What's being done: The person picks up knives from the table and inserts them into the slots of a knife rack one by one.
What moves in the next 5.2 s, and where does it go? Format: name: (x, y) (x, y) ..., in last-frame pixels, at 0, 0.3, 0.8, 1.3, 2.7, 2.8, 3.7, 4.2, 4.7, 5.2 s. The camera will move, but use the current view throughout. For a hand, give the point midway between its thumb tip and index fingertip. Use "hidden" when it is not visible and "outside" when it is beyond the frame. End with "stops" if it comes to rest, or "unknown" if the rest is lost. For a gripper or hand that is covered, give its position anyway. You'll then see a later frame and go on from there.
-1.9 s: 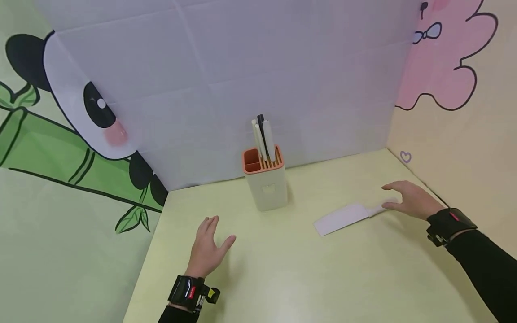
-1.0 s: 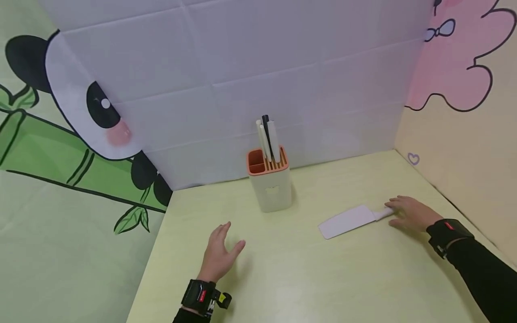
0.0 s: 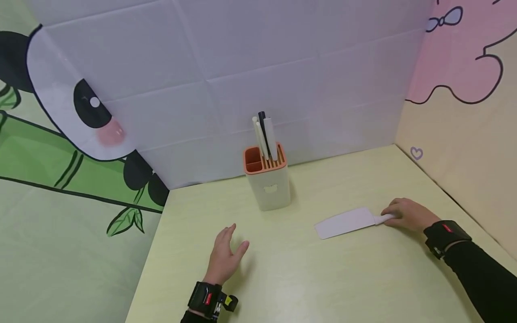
white cleaver knife: (359, 219) (354, 221) (337, 235) (319, 238) (283, 231) (282, 231) (282, 236) (285, 234) stops
right hand: (375, 220) (372, 222) (355, 236) (338, 239) (303, 239) (303, 240) (304, 240) (318, 219) (314, 218) (311, 219)

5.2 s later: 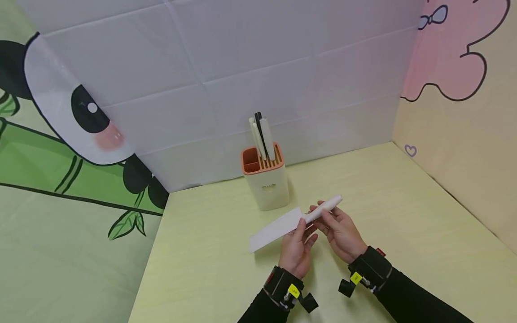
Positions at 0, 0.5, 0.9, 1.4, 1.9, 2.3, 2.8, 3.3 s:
white cleaver knife: (292, 221) (293, 221) (303, 214) (322, 197) (329, 167) (325, 138) (310, 103) (293, 97)
left hand: (297, 216) (299, 217) (306, 225) (288, 222) (252, 190) (247, 177) (268, 175) (273, 178)
right hand: (313, 206) (312, 206) (320, 197) (337, 178) (339, 145) (331, 116) (310, 81) (291, 77)

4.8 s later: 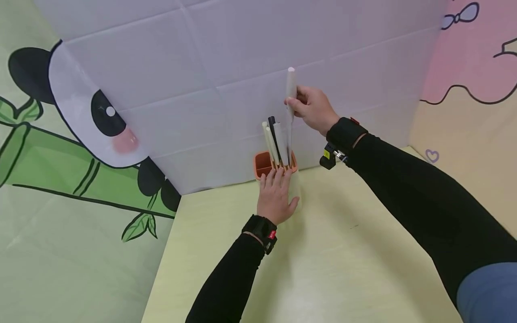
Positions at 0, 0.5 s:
white cleaver knife: (289, 119) (288, 132)
right hand: (280, 98) (278, 110)

